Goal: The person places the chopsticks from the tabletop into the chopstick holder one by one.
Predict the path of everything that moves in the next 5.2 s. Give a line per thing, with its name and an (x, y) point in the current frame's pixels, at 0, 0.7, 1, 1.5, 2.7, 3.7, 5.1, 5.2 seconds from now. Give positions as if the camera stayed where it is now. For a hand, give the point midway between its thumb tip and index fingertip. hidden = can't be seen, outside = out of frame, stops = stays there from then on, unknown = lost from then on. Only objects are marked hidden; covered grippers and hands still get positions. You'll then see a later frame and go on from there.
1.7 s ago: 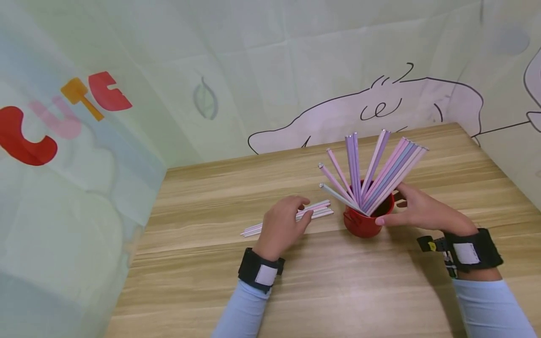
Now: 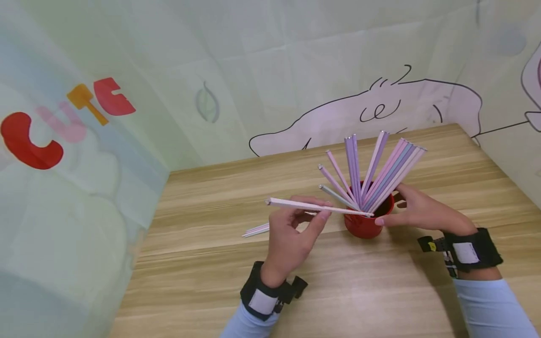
pale pink chopstick: (320, 207) (343, 203) (348, 207) (343, 193) stops
pale blue chopstick: hidden hidden hidden (288, 225) (290, 234) (320, 211) (350, 200) (345, 196)
left hand: (317, 208) (337, 209) (336, 212) (304, 209) (291, 228) (304, 209) (329, 205) (323, 203)

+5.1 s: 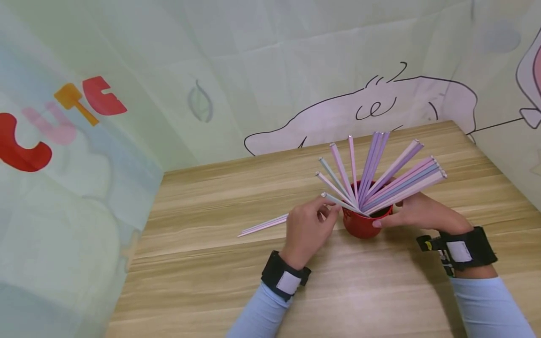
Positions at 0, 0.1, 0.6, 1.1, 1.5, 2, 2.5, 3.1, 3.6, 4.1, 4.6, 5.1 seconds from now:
pale blue chopstick: (344, 206) (334, 186) stops
pale pink chopstick: hidden hidden (282, 222) (282, 224) (285, 234) (300, 226) (282, 190) (323, 192) (330, 190) (339, 200) (334, 193) (334, 193)
left hand: (325, 205) (318, 203) (285, 211) (279, 222) (282, 229) (298, 221) (273, 190) (311, 190) (320, 195) (320, 199) (290, 201) (280, 219)

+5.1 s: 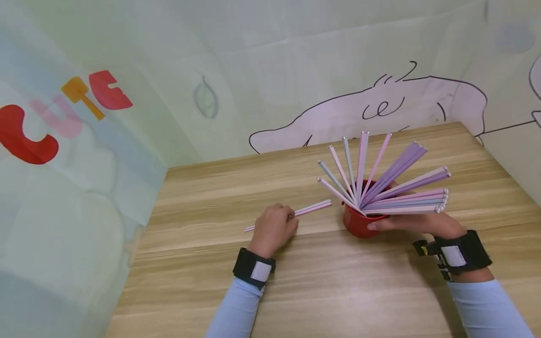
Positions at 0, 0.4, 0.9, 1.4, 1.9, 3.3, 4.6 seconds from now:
pink chopstick: (288, 218) (294, 233) (306, 235) (291, 188) (324, 185) (344, 195) (344, 195)
pale blue chopstick: (288, 215) (288, 215) (288, 215) (288, 215) (288, 215) (290, 215) (275, 183)
left hand: (284, 217) (290, 228) (301, 231) (284, 189) (316, 185) (289, 212) (266, 181)

